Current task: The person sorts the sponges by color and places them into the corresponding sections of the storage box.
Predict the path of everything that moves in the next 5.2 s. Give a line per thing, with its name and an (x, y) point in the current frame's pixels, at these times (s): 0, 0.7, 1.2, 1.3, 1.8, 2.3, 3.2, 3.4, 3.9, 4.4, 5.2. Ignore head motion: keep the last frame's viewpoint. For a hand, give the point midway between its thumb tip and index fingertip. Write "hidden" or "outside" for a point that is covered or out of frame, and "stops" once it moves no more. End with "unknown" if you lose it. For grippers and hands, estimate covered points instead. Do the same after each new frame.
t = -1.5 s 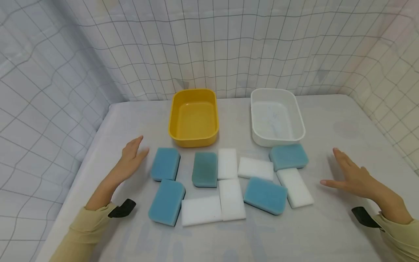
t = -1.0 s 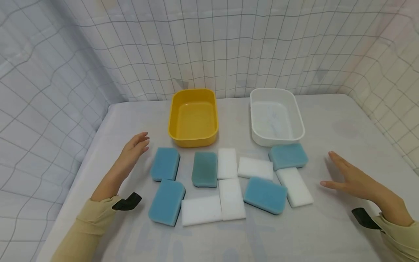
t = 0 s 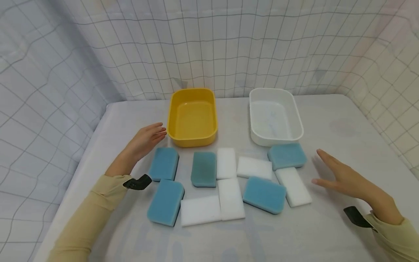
blue sponge: (287, 156) (287, 156) (287, 156) (287, 156) (287, 156) (292, 154) (299, 148) (297, 145) (285, 139) (273, 135) (255, 124)
left hand: (155, 125) (164, 128) (164, 128) unknown
right hand: (309, 165) (297, 155) (292, 156) (291, 156) (290, 155) (295, 153) (305, 149) (303, 146) (291, 139) (278, 135) (258, 124)

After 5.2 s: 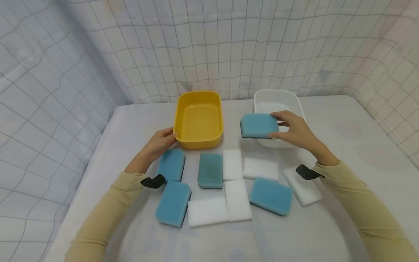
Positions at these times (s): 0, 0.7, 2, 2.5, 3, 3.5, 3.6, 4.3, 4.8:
blue sponge: (259, 126) (243, 122) (218, 122) (213, 120) (203, 129) stops
right hand: (263, 125) (247, 121) (221, 122) (215, 119) (209, 122) (216, 122) (217, 121) (222, 127) (229, 133)

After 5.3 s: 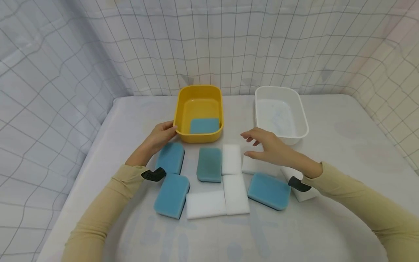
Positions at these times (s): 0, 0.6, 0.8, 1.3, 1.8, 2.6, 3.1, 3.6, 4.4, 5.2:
blue sponge: (269, 191) (269, 191) (269, 191) (269, 191) (269, 191) (267, 191) (267, 190) (267, 186) (266, 175) (243, 153)
right hand: (236, 145) (242, 157) (246, 162) (251, 171) (253, 179) (255, 193) (254, 191) (255, 187) (255, 174) (234, 154)

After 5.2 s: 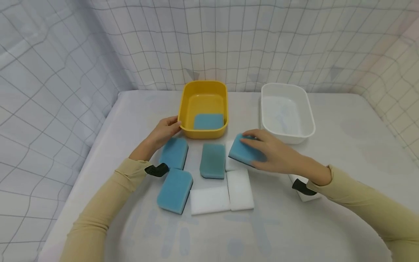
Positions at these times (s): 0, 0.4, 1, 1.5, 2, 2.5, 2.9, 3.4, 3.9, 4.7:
blue sponge: (249, 151) (242, 147) (229, 132) (220, 124) (215, 117) (207, 112) (205, 117) stops
right hand: (239, 152) (232, 146) (220, 132) (211, 125) (207, 117) (199, 114) (199, 116) (202, 120) (205, 122) (209, 133)

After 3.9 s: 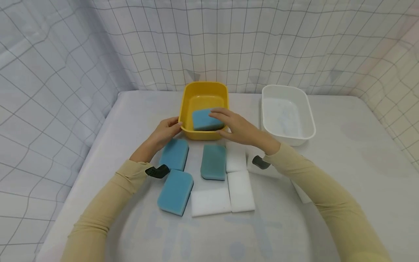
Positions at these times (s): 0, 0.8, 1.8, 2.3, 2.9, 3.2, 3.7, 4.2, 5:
dark teal sponge: (213, 162) (213, 162) (213, 162) (213, 162) (214, 163) (214, 162) (215, 159) (215, 155) (214, 134)
right hand: (206, 124) (211, 134) (207, 158) (207, 163) (205, 169) (205, 169) (208, 164) (208, 160) (207, 135)

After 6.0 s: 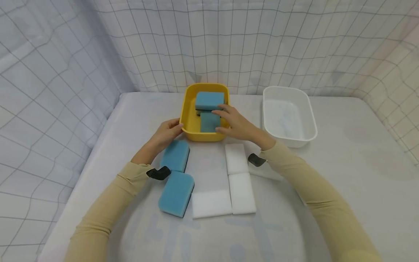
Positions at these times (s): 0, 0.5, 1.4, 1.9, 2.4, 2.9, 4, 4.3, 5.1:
blue sponge: (175, 156) (175, 156) (175, 156) (175, 156) (175, 156) (177, 157) (178, 152) (178, 151) (183, 140)
right hand: (208, 121) (211, 119) (222, 114) (222, 117) (220, 119) (217, 122) stops

